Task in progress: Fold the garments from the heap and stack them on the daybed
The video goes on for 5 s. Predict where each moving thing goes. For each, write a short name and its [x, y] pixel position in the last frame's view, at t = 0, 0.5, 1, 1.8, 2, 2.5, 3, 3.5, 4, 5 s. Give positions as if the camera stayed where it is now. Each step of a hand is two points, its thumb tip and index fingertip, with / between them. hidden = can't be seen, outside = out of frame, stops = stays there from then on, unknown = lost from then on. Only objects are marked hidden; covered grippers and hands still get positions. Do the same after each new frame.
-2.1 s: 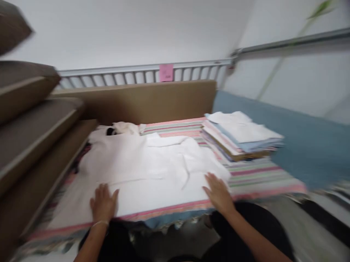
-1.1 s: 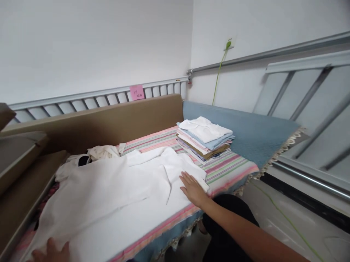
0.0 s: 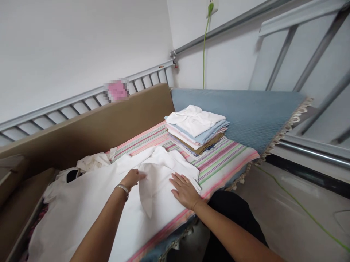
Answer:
white collared shirt: [118, 204] [106, 221] [98, 234] [99, 233] [101, 233] [102, 230] [103, 229] [104, 230] [104, 225] [108, 219]
left hand: [146, 176]/[145, 176] [148, 203]/[148, 195] [146, 202]/[151, 206] [145, 203]/[153, 198] [144, 204]/[152, 197] [144, 205]/[151, 199] [142, 204]/[150, 201] [153, 203]/[151, 201] [132, 247]/[133, 243] [120, 189]/[122, 191]
right hand: [173, 190]/[169, 180] [175, 194]/[169, 185] [165, 201]/[159, 196] [159, 206]/[156, 203] [159, 205]/[156, 202] [164, 196]/[162, 199] [165, 198]/[159, 188] [175, 189]/[173, 189] [175, 220]/[160, 215] [144, 231]/[143, 228]

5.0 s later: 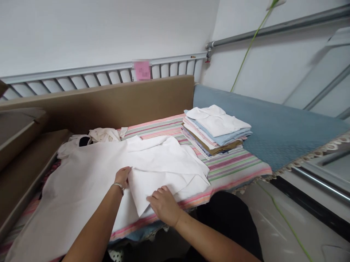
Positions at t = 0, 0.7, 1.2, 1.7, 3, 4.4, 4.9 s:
white collared shirt: [118, 186] [118, 188] [119, 187] [131, 183] [123, 190] [120, 186] [128, 184]
left hand: [130, 164]/[131, 166] [139, 195]/[137, 182] [133, 194]/[133, 179] [148, 196]/[143, 181] [146, 194]/[142, 178] [97, 176]/[98, 177] [104, 176]/[103, 174]
right hand: [150, 204]/[148, 202] [191, 183]/[181, 179] [190, 190]/[183, 190] [171, 192]/[168, 181] [175, 174]/[173, 165] [170, 186]/[164, 186] [163, 144]/[166, 146]

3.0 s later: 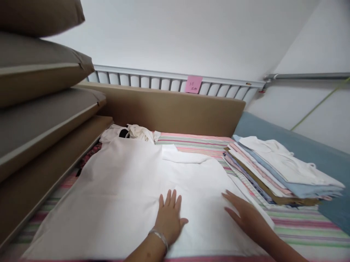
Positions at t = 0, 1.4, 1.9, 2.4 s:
white collared shirt: [156, 200] [160, 196] [164, 196] [157, 192]
left hand: [189, 220]/[182, 196] [135, 173]/[135, 174] [142, 176]/[142, 174] [136, 174]/[134, 173]
right hand: [224, 208]/[220, 195] [228, 225]/[217, 221] [209, 164]/[210, 168] unknown

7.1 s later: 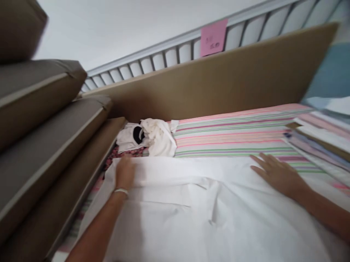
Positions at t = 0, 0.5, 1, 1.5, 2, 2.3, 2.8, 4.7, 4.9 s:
white collared shirt: [194, 211] [192, 201] [183, 200] [203, 207] [219, 224] [211, 213] [208, 217] [196, 225] [188, 222]
right hand: [254, 165]/[251, 157] [263, 178]/[249, 170] [251, 165]/[250, 154] [283, 173]/[264, 166] [292, 171]/[265, 160] [271, 160]/[260, 156] [247, 172]/[240, 160] [152, 203]/[152, 184] [123, 195]/[130, 179]

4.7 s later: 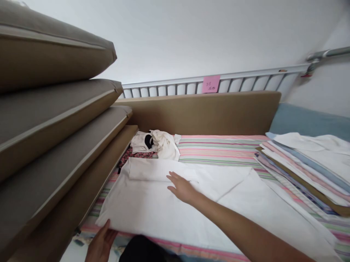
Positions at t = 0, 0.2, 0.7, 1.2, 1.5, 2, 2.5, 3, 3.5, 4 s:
white collared shirt: [200, 204] [194, 203] [197, 196] [204, 197] [214, 207] [219, 209] [220, 207] [219, 206] stops
left hand: [110, 221]/[111, 218] [111, 213]/[112, 211] [127, 211]/[129, 204] [134, 214]/[143, 202] [159, 230]/[172, 221] [134, 184]/[134, 170] [173, 171]/[171, 172] [165, 193]/[162, 178] [159, 176]/[159, 180] [157, 176]/[157, 181]
right hand: [169, 187]/[167, 176] [144, 182]/[147, 173] [115, 178]/[132, 170] [135, 172]/[135, 166] [170, 175]/[171, 165] [175, 181]/[174, 173] [184, 179]/[184, 174] [177, 177]/[175, 165] [182, 159]/[178, 154] [173, 169]/[177, 157]

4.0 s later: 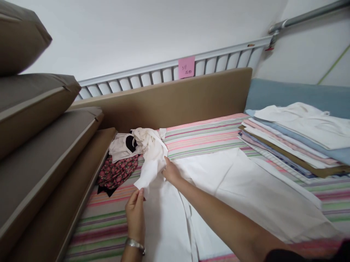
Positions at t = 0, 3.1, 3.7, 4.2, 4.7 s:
white collared shirt: [216, 202] [257, 195] [264, 192] [260, 193] [260, 169]
left hand: [142, 190]/[144, 194] [283, 204]/[268, 191] [279, 226]/[273, 204] [221, 171]/[210, 170] [206, 141]/[200, 139]
right hand: [162, 171]/[165, 156] [258, 180]/[249, 178] unknown

